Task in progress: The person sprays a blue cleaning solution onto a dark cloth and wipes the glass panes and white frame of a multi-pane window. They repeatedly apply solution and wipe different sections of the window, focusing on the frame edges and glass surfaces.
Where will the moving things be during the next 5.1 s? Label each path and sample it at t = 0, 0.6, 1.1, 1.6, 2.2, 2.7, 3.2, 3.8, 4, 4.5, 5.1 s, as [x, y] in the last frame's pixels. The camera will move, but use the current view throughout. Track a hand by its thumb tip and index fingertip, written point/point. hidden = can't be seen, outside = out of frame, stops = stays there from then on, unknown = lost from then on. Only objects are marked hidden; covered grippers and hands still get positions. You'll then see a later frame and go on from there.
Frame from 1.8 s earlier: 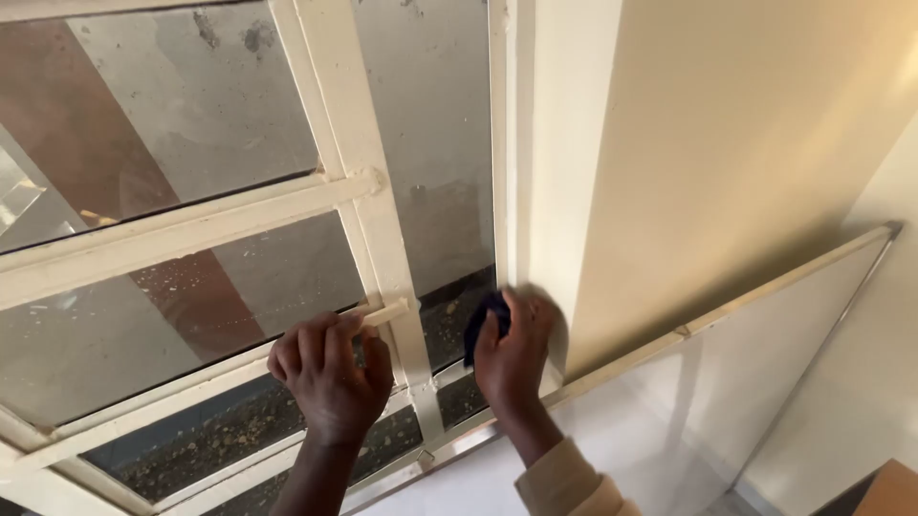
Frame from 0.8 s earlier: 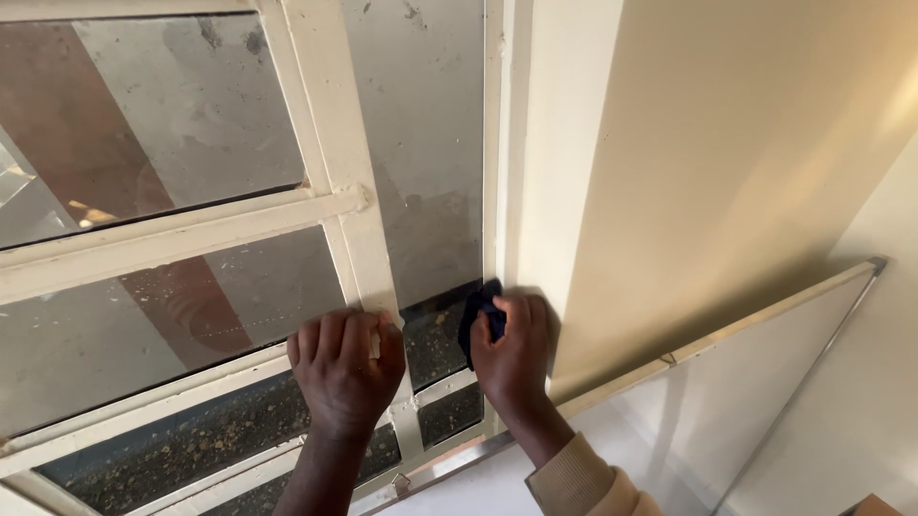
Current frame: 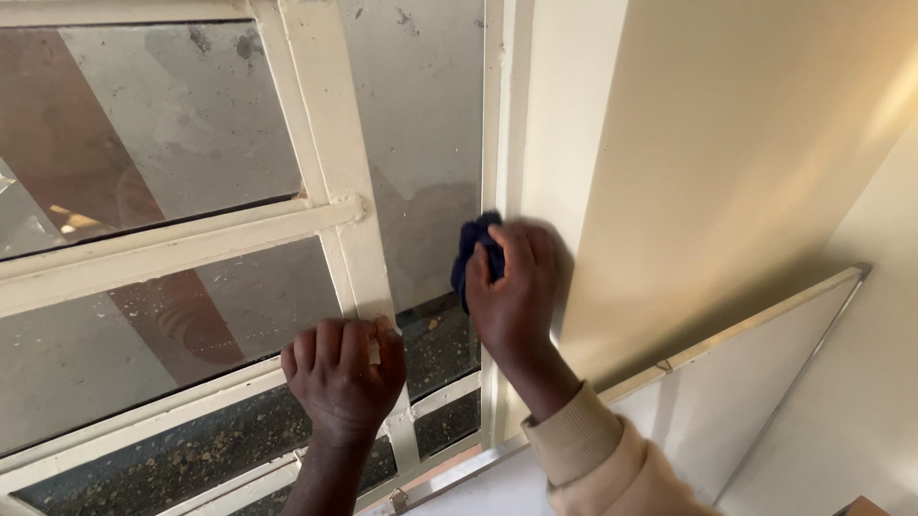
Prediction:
dark navy cloth: [476, 255] [474, 384] outside outside outside outside outside outside outside outside outside
left hand: [375, 321]/[367, 345] [381, 323]/[375, 339] [328, 485]/[322, 472] outside outside outside outside outside outside outside outside
right hand: [481, 246]/[490, 232] [474, 342]/[481, 324] [377, 477]/[358, 448] outside outside outside outside outside outside outside outside

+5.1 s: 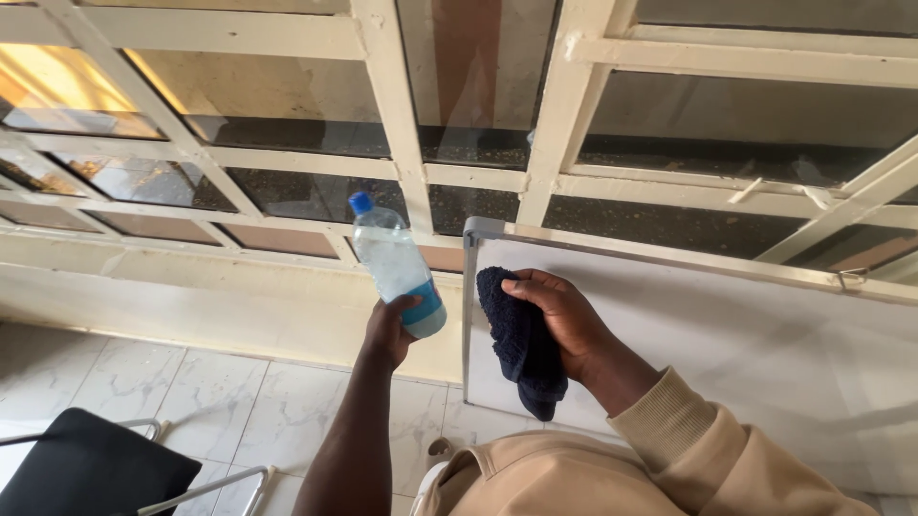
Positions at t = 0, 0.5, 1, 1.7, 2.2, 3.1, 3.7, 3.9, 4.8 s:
dark navy cloth: [521, 341] [521, 341] [527, 337] [521, 339] [518, 349] [507, 353] [506, 352] [511, 349] [545, 342]
clear plastic bottle with blue cap: [397, 267] [396, 257] [388, 262] [384, 268] [382, 271] [379, 259] [372, 257] [374, 250] [399, 259]
left hand: [420, 299]/[407, 286] [421, 284]/[419, 278] [367, 306]/[357, 258] [320, 291]/[331, 246] [320, 282]/[327, 241] [288, 263]/[321, 224] [280, 260]/[317, 219] [331, 281]/[329, 234] [415, 275]/[399, 269]
right hand: [504, 288]/[499, 285] [503, 291]/[496, 285] [517, 284]/[504, 267] [515, 281]/[502, 269] [510, 293]/[494, 283] [490, 294]/[473, 282] [496, 292]/[469, 287] [497, 294]/[479, 284] [526, 286]/[522, 275]

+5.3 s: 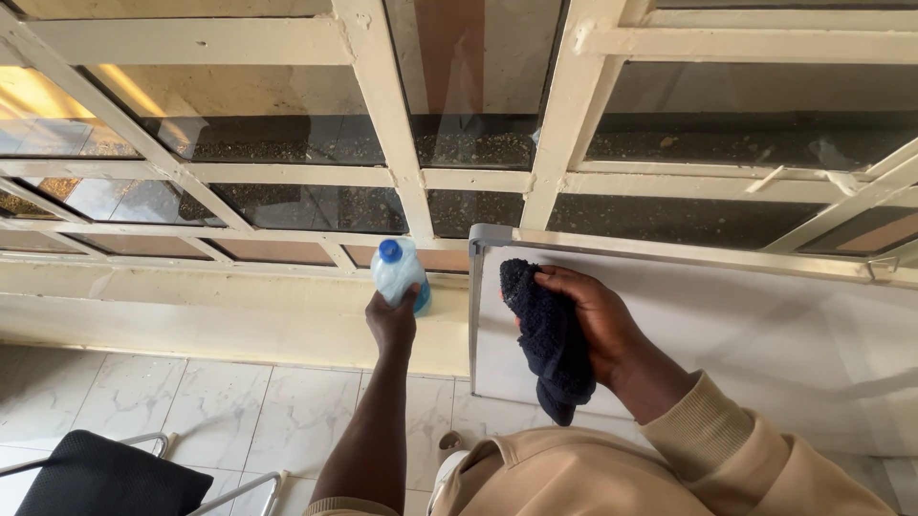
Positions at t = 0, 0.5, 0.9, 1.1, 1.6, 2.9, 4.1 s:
dark navy cloth: [548, 340] [549, 343] [566, 342] [601, 339] [884, 299] outside outside
left hand: [418, 285]/[404, 291] [427, 302]/[395, 291] [414, 328]/[390, 341] [417, 343]/[413, 357] [717, 177]/[696, 165] outside outside
right hand: [532, 285]/[529, 272] [529, 286]/[524, 272] [549, 281]/[542, 271] [585, 271]/[577, 263] [907, 209]/[885, 200] outside outside

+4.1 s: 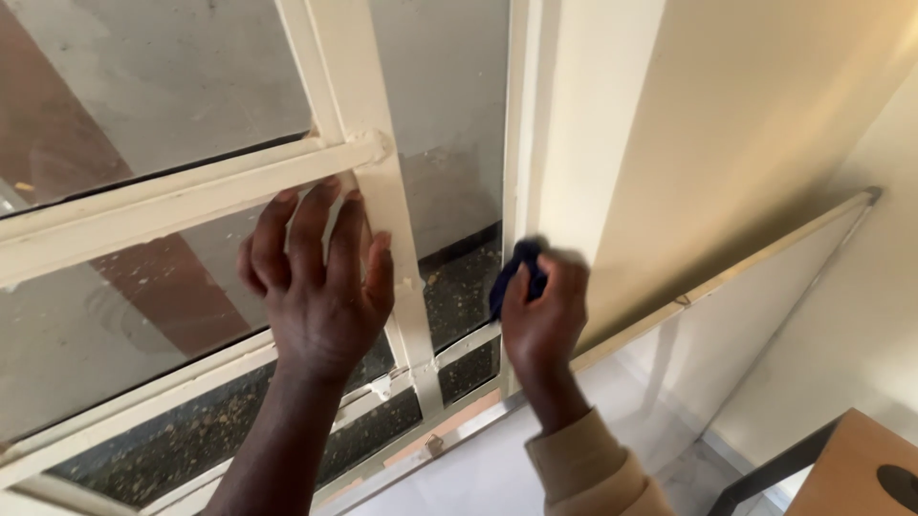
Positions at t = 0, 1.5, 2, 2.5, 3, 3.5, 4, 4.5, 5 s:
dark navy cloth: [516, 275] [491, 315] [497, 293] [499, 302] [498, 319] [497, 347] [501, 261] stops
right hand: [525, 266]/[543, 258] [503, 299]/[511, 289] [500, 300]/[499, 285] [506, 306]/[504, 289] [505, 313]/[501, 310] [507, 328]/[507, 323] [510, 264]/[506, 250] stops

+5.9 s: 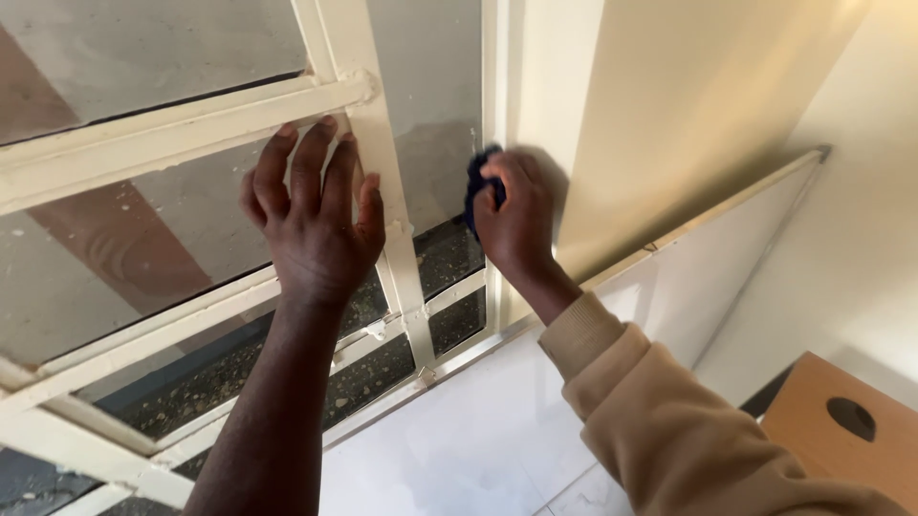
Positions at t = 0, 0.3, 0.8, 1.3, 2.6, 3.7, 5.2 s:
dark navy cloth: [482, 189] [486, 174] [491, 177] [486, 170] [486, 189] [484, 125] [434, 241]
left hand: [371, 168]/[348, 140] [376, 165]/[351, 140] [383, 174]/[342, 126] [381, 168]/[345, 118] [382, 177]/[347, 135] [376, 174]/[343, 133] [281, 130]/[240, 86]
right hand: [492, 192]/[487, 174] [497, 177]/[491, 161] [500, 180]/[497, 163] [496, 169]/[493, 154] [496, 195]/[491, 180] [492, 123]/[492, 105] [438, 264]/[427, 250]

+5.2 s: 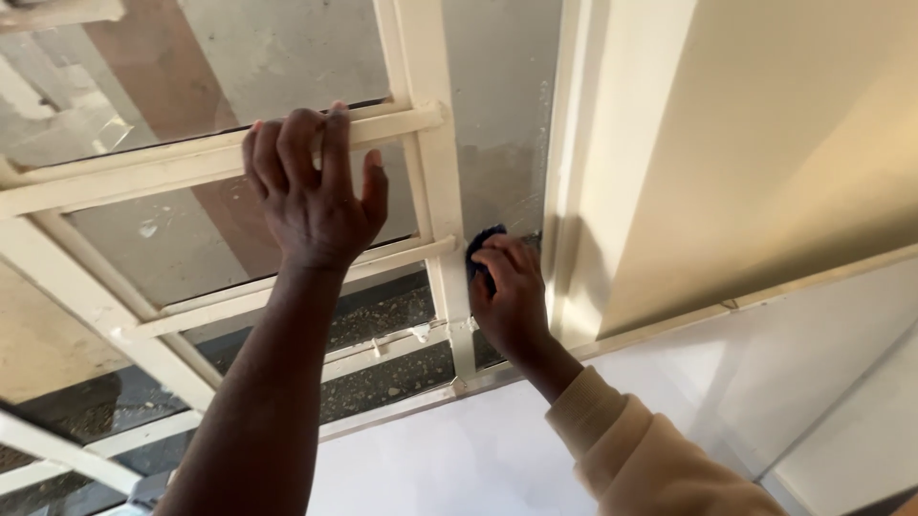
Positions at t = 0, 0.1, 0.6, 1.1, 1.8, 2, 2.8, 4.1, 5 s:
dark navy cloth: [483, 255] [481, 248] [486, 239] [515, 239] [518, 260] [477, 292] [483, 287] [466, 173] [512, 125]
left hand: [365, 145]/[339, 108] [369, 144]/[338, 105] [366, 150]/[340, 122] [364, 149]/[336, 119] [365, 149]/[338, 121] [367, 147]/[339, 121] [363, 152]/[339, 124] [362, 153]/[330, 126] [351, 155]/[325, 125]
right hand: [485, 277]/[476, 262] [484, 265]/[476, 256] [490, 252]/[491, 228] [520, 249]/[520, 223] [520, 276]/[523, 250] [485, 300]/[481, 278] [491, 283]/[498, 264] [465, 188]/[463, 166] [516, 131]/[510, 102]

